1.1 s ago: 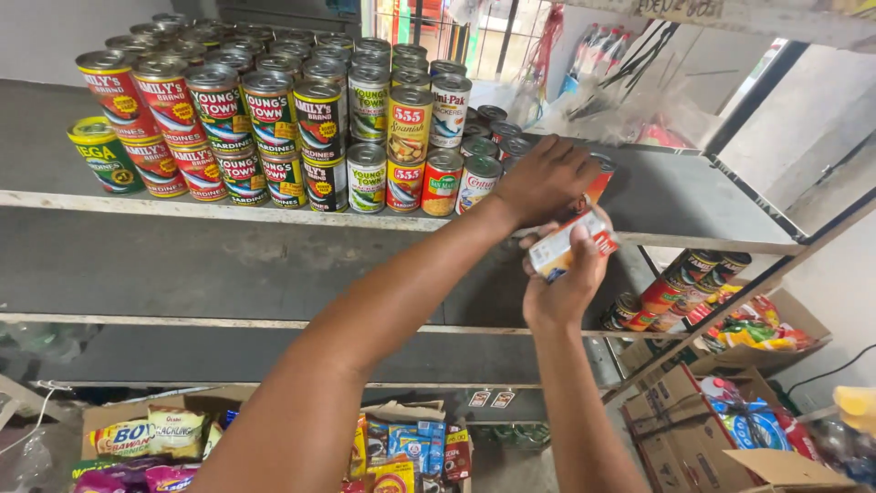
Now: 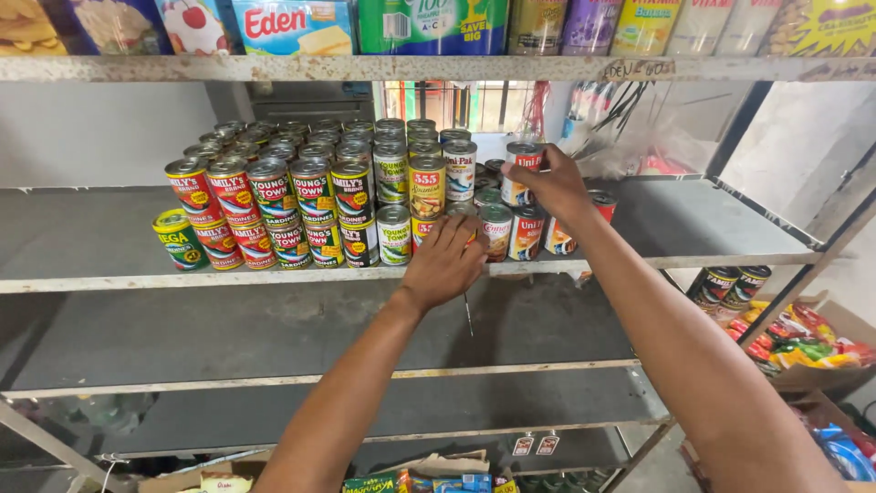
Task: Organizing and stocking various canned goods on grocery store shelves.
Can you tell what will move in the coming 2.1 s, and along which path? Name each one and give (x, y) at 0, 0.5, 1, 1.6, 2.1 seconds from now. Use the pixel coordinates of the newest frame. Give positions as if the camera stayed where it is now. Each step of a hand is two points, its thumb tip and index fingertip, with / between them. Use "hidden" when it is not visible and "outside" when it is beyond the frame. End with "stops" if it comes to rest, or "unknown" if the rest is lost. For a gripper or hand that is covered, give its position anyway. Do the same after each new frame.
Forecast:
left hand: (481, 262)/(480, 236) (481, 259)/(485, 218) (482, 261)/(483, 217) (479, 259)/(482, 214) (479, 254)/(482, 209)

